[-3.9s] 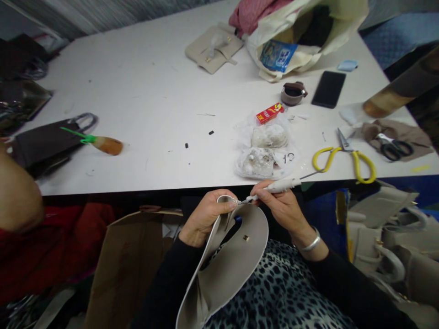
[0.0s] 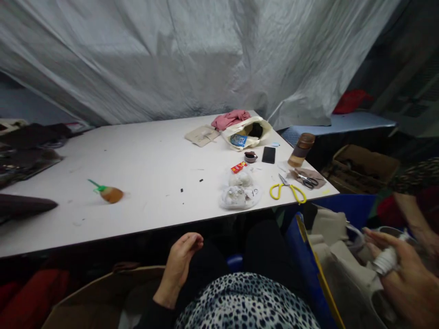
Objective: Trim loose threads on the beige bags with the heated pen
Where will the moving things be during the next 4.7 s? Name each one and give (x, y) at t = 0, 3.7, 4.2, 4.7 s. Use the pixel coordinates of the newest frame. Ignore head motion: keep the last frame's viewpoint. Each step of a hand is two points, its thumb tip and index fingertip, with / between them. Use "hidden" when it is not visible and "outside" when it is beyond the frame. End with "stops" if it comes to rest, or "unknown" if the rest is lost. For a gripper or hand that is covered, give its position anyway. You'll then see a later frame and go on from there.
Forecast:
white heated pen: (387, 260) (237, 257) (250, 252) (245, 269)
right hand: (365, 247)/(365, 232) (211, 267)/(229, 249) (221, 253)/(234, 242) (217, 265)/(227, 261)

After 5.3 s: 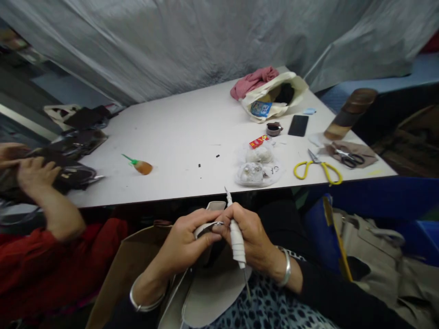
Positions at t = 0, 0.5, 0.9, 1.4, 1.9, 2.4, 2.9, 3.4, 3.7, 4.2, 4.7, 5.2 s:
white heated pen: (237, 239) (285, 188) (289, 181) (280, 179) (278, 178) (275, 178) (277, 174) (272, 174) (263, 172) (285, 175) (270, 184) (271, 183)
beige leather bag: (206, 279) (157, 246) (226, 230) (230, 219) (232, 220) (232, 223) (232, 224) (235, 226) (237, 222) (232, 218) (231, 217) (226, 221)
left hand: (222, 230)/(229, 214) (177, 189)/(171, 192) (240, 196)/(239, 198) (239, 192)/(238, 198) (244, 192)/(243, 197) (246, 192)/(244, 196) (249, 195)/(248, 198) (252, 196)/(251, 200) (253, 196)/(251, 201) (242, 190)/(239, 195) stops
right hand: (216, 227)/(225, 231) (270, 176)/(261, 176) (271, 174)/(272, 176) (265, 174)/(264, 174) (264, 174)/(263, 175) (260, 173)/(261, 175) (264, 173)/(259, 182) (257, 177)/(256, 188) (249, 177)/(253, 189) (270, 169)/(268, 172) (258, 177)/(257, 177) (257, 177)/(256, 177)

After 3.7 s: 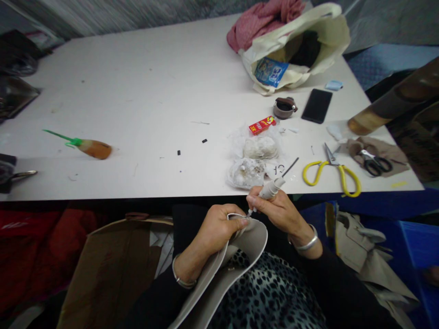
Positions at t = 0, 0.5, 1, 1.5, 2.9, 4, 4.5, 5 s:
white heated pen: (270, 190) (298, 192) (275, 203) (275, 200) (276, 249) (346, 310) (276, 294) (231, 284)
beige leather bag: (225, 263) (219, 253) (216, 253) (210, 265) (207, 281) outside (180, 313) outside
left hand: (250, 220)/(246, 224) (235, 208)/(230, 210) (234, 206)/(228, 208) (235, 209)/(229, 210) (236, 217)/(233, 216) (229, 240)/(223, 234) (168, 254)/(171, 242) unknown
right hand: (248, 198)/(251, 212) (277, 180)/(272, 181) (259, 189)/(256, 187) (257, 188)/(255, 186) (244, 234)/(244, 233) (288, 263)/(275, 256) unknown

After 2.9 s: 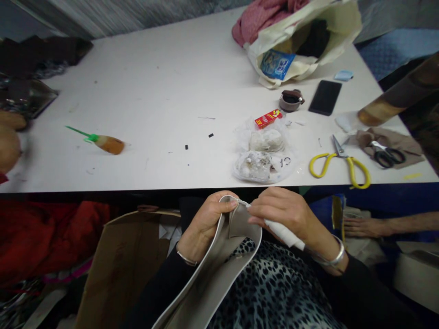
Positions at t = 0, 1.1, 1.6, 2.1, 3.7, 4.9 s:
white heated pen: (281, 232) (348, 278) (281, 267) (239, 260) hidden (218, 230)
beige leather bag: (216, 260) (214, 302) (192, 287) outside (164, 262) (179, 276)
left hand: (243, 204)/(239, 204) (237, 223)/(230, 220) (181, 233)/(183, 225) outside (91, 290)/(101, 291) (188, 265)/(201, 232)
right hand: (250, 220)/(251, 218) (294, 239)/(281, 233) unknown

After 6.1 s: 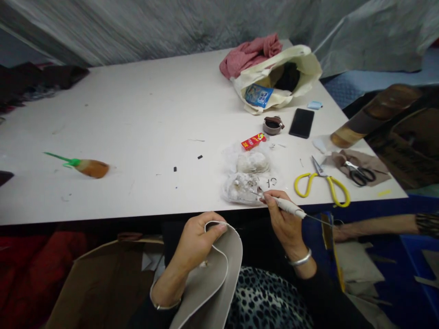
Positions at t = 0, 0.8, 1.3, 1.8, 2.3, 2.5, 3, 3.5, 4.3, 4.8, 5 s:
white heated pen: (287, 206) (275, 207) (283, 213) (273, 216) (263, 220) (274, 233) (285, 208) (268, 216) (258, 220) (254, 218) (254, 217)
beige leather bag: (213, 279) (213, 279) (211, 296) (211, 300) (212, 304) (211, 304) (201, 289) (171, 293) (190, 307) (194, 308) (193, 309)
left hand: (225, 225)/(227, 229) (230, 228)/(231, 229) (229, 230)/(231, 230) (233, 234)/(235, 233) (237, 241)/(236, 243) (235, 242)/(232, 243) (209, 219)/(206, 221) (175, 216)/(172, 216) (210, 231)/(210, 234) (215, 233)/(215, 235) (215, 233)/(216, 235)
right hand: (267, 196)/(264, 196) (257, 198)/(255, 197) (262, 202)/(260, 200) (250, 217)/(247, 223) (241, 225)/(246, 238) (249, 238)/(246, 246) (266, 198)/(263, 198) (252, 203)/(251, 202) (231, 221)/(229, 227) stops

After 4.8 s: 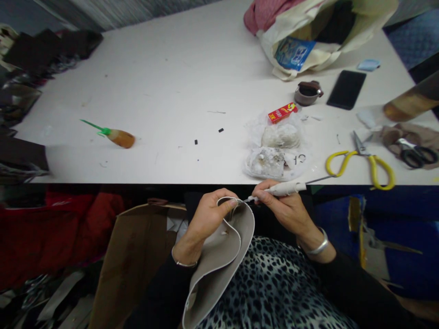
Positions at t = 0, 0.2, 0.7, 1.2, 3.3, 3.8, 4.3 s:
white heated pen: (284, 188) (284, 188) (277, 183) (269, 244) hidden hidden (273, 271)
beige leather bag: (221, 259) (221, 259) (221, 260) (218, 260) hidden hidden (232, 257)
right hand: (256, 192)/(254, 198) (256, 191)/(254, 198) (253, 186)/(251, 194) (249, 222)/(245, 221) unknown

